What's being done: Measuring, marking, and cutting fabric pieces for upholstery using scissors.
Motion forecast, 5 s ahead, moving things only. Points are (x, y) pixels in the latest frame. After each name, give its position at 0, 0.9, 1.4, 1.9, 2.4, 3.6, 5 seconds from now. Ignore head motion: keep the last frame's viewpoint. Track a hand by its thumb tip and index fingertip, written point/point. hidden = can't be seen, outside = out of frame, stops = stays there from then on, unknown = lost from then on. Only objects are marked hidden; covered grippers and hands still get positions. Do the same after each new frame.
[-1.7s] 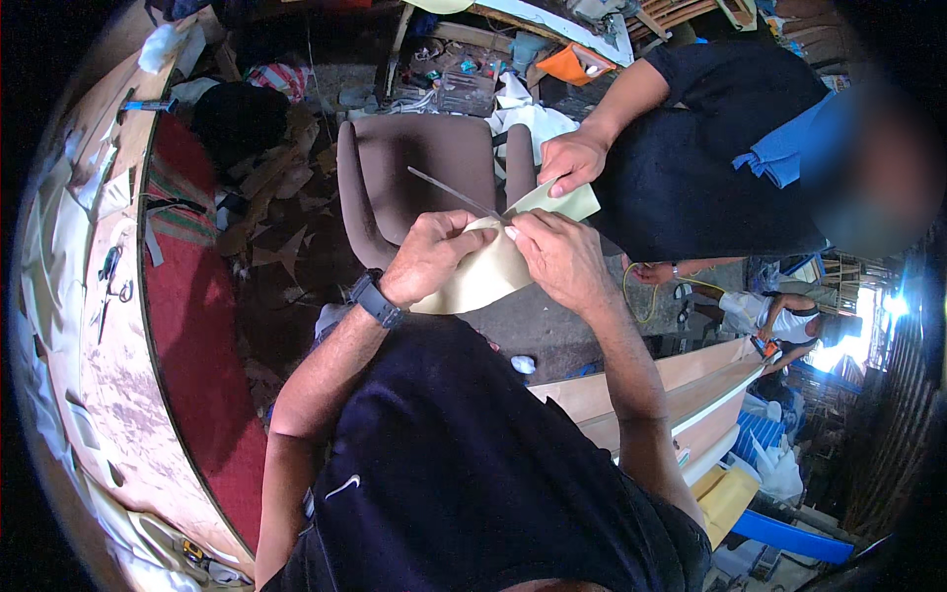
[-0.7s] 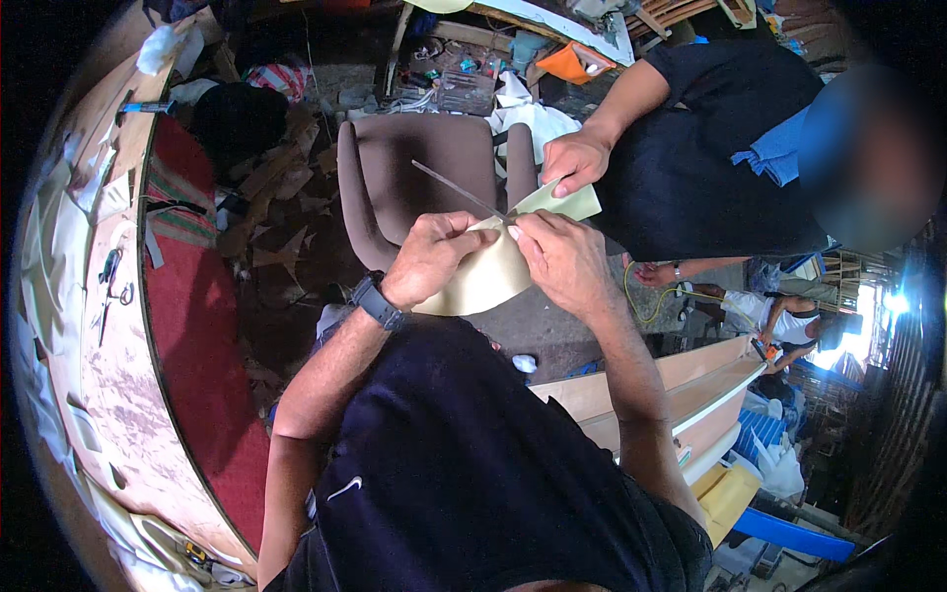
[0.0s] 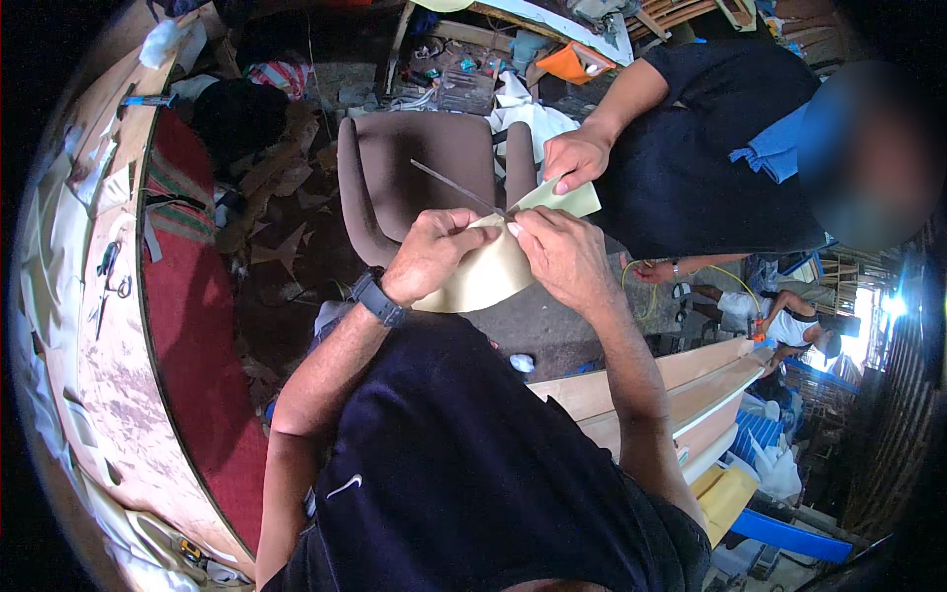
long thin-bladed knife: (475, 198) (472, 200) (477, 200) (489, 203) (477, 199) (491, 211) (479, 200)
long cream vinyl strip with white backing: (482, 275) (480, 273) (480, 275) (478, 272) (476, 272) (479, 273) (462, 270)
left hand: (491, 233)/(491, 243) (491, 229)/(492, 240) (488, 231)/(491, 239) (486, 231)/(490, 241) (486, 231)/(489, 241) (480, 232)/(482, 245) (460, 234)/(463, 246)

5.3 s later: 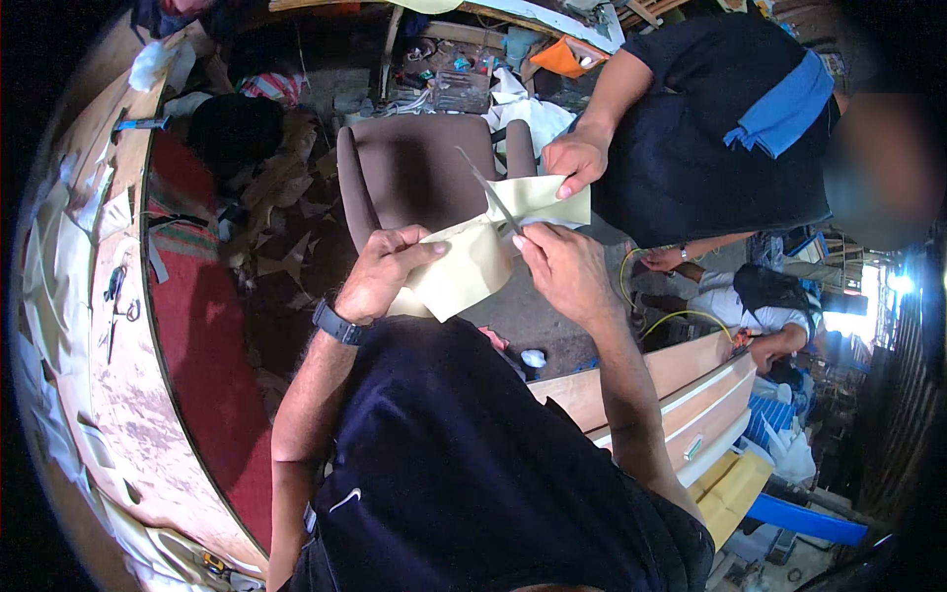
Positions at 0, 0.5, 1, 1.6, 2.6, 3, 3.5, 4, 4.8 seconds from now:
long thin-bladed knife: (500, 207) (480, 212) (476, 208) (481, 209) (488, 220) (473, 261) (455, 245) (568, 331) (501, 298)
long cream vinyl strip with white backing: (465, 272) (457, 274) (446, 277) (426, 273) (330, 197) (347, 68) (377, 43) (392, 97) (322, 61)
left hand: (443, 247)/(445, 257) (437, 248)/(438, 259) (418, 257)/(422, 267) (391, 257)/(394, 267) (284, 155)/(294, 156) outside outside outside unknown
right hand: (522, 244)/(531, 245) (507, 245)/(517, 248) (497, 242)/(508, 245) (496, 247)/(506, 254) (471, 261)/(475, 262) (453, 289)/(463, 282) (438, 272)/(440, 269) (554, 309)/(555, 309) (479, 293)/(477, 294)

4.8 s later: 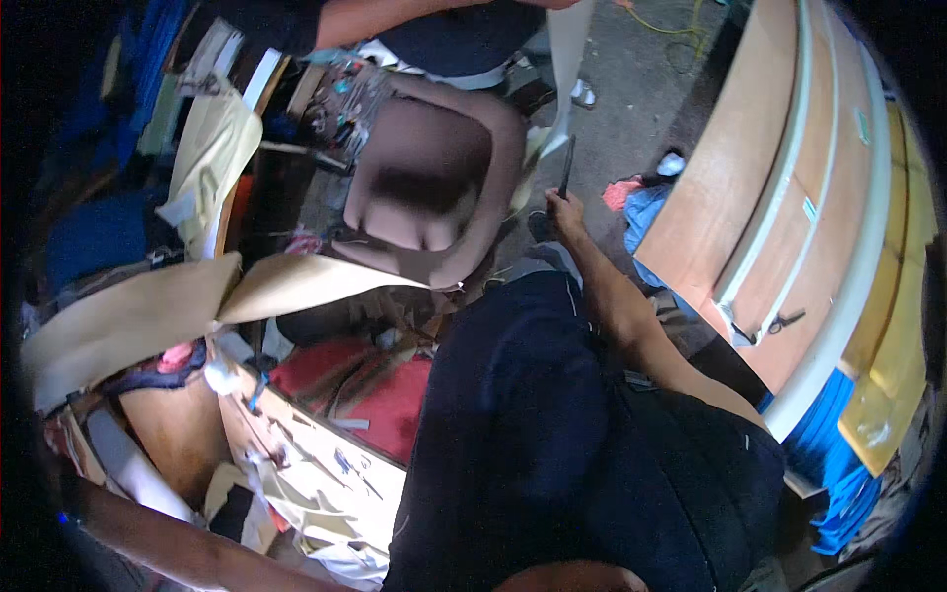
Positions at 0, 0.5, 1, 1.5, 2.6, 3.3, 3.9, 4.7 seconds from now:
long thin-bladed knife: (565, 178) (401, 270) (444, 243) (377, 269) (519, 181) (528, 149) (590, 317) (536, 213)
long cream vinyl strip with white backing: (255, 281) (242, 292) (306, 284) (375, 292) (460, 250) (458, 231) (413, 189) (419, 163)
right hand: (546, 195)/(546, 196) (427, 294)/(431, 270) (441, 278)/(461, 284) (354, 283)/(362, 280) (502, 228)/(503, 220) (527, 184)/(533, 168) (553, 289)/(552, 322) (549, 237)/(551, 245)

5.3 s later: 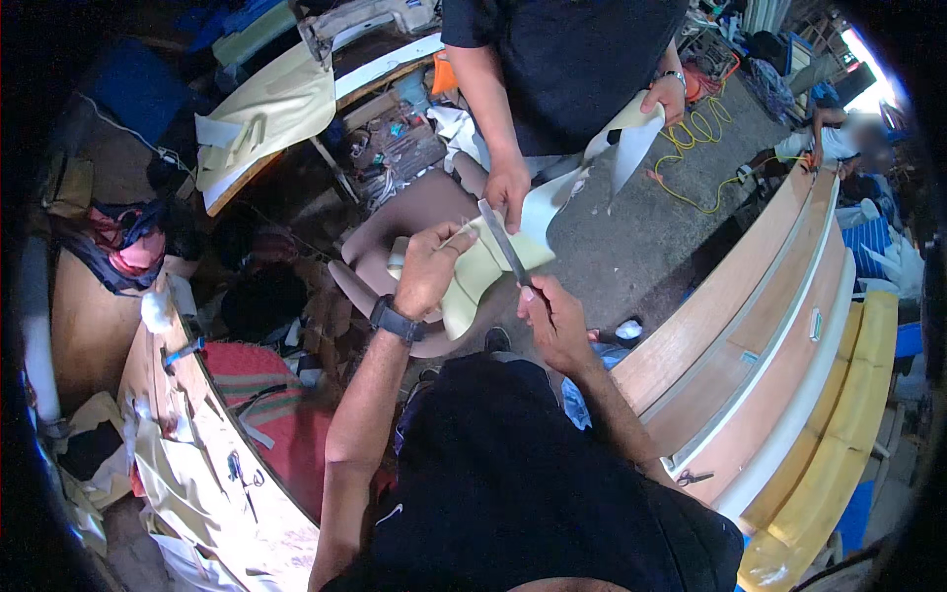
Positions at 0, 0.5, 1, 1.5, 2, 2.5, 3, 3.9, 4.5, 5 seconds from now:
long thin-bladed knife: (513, 260) (512, 256) (484, 229) (465, 235) (467, 237) (456, 238) (453, 241) stops
long cream vinyl strip with white backing: (471, 269) (450, 268) (437, 244) (447, 262) stops
left hand: (472, 234)/(474, 241) (451, 268)/(455, 265) (453, 257)/(452, 247) (469, 271)/(472, 264) (470, 273)/(465, 259) (467, 274)/(465, 260) (467, 276)/(466, 263) (471, 285)/(466, 269) stops
right hand: (529, 294)/(522, 286) (526, 286)/(516, 280) (507, 254)/(505, 248) (486, 259)/(489, 251) (494, 259)/(497, 252) (487, 255)/(490, 247) stops

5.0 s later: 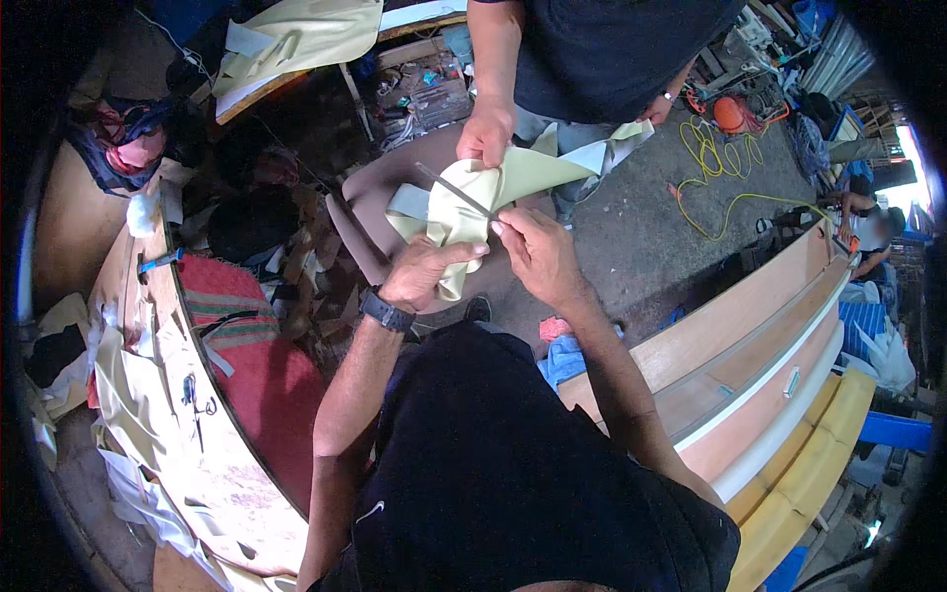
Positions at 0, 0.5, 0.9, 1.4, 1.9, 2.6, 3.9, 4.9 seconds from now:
long thin-bladed knife: (469, 203) (471, 204) (477, 201) (484, 208) (484, 225) (482, 217) (561, 350) (422, 320)
long cream vinyl strip with white backing: (453, 222) (452, 223) (456, 228) (468, 250) (469, 268) (447, 288) (575, 211) (125, 507)
left hand: (480, 251)/(479, 233) (479, 253)/(478, 236) (483, 257)/(481, 238) (487, 283)/(481, 280) (491, 300)/(485, 293) (471, 338)/(466, 324) (607, 164)/(604, 156) (118, 517)/(108, 509)
right hand: (501, 227)/(504, 218) (507, 232)/(509, 222) (504, 226)/(507, 218) (509, 240)/(515, 234) (510, 245)/(514, 241) (502, 247)/(506, 241) (572, 366)/(564, 371) (421, 336)/(428, 343)

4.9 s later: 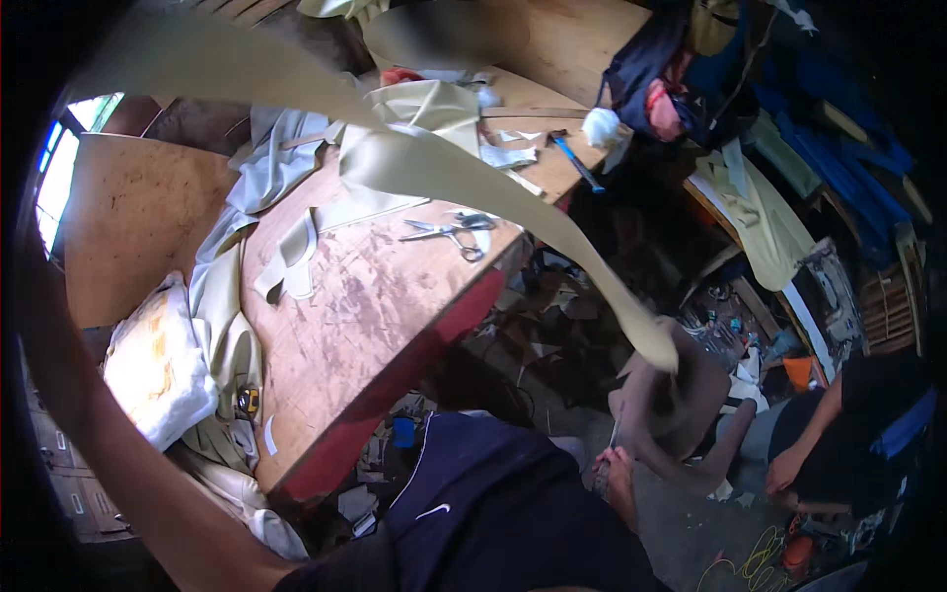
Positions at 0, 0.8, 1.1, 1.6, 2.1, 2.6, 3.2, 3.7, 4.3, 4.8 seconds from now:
long thin-bladed knife: (613, 441) (496, 253) (451, 189) stops
long cream vinyl strip with white backing: (422, 163) (273, 278) (299, 261) (293, 286) (290, 287) (231, 289) (231, 352) (258, 274) (303, 257) (313, 338)
shorter cream vinyl piece with white backing: hidden (379, 253) (398, 252) stops
left hand: (412, 146)/(405, 122) (360, 271)/(350, 254) (418, 267)/(426, 257) (281, 310)/(280, 311) (251, 285)/(247, 287) (271, 343)/(264, 343) (203, 397)/(203, 388) (221, 360)/(218, 351) (301, 366)/(298, 346) (283, 459)/(274, 444)
right hand: (607, 448)/(602, 455) (444, 208)/(448, 198) (413, 315)/(403, 309) (407, 285)/(405, 270) (424, 305)/(433, 300) (316, 300)/(305, 288) (315, 339)/(304, 337) (358, 227)/(336, 221) (413, 192)/(397, 185) (418, 319)/(409, 310)

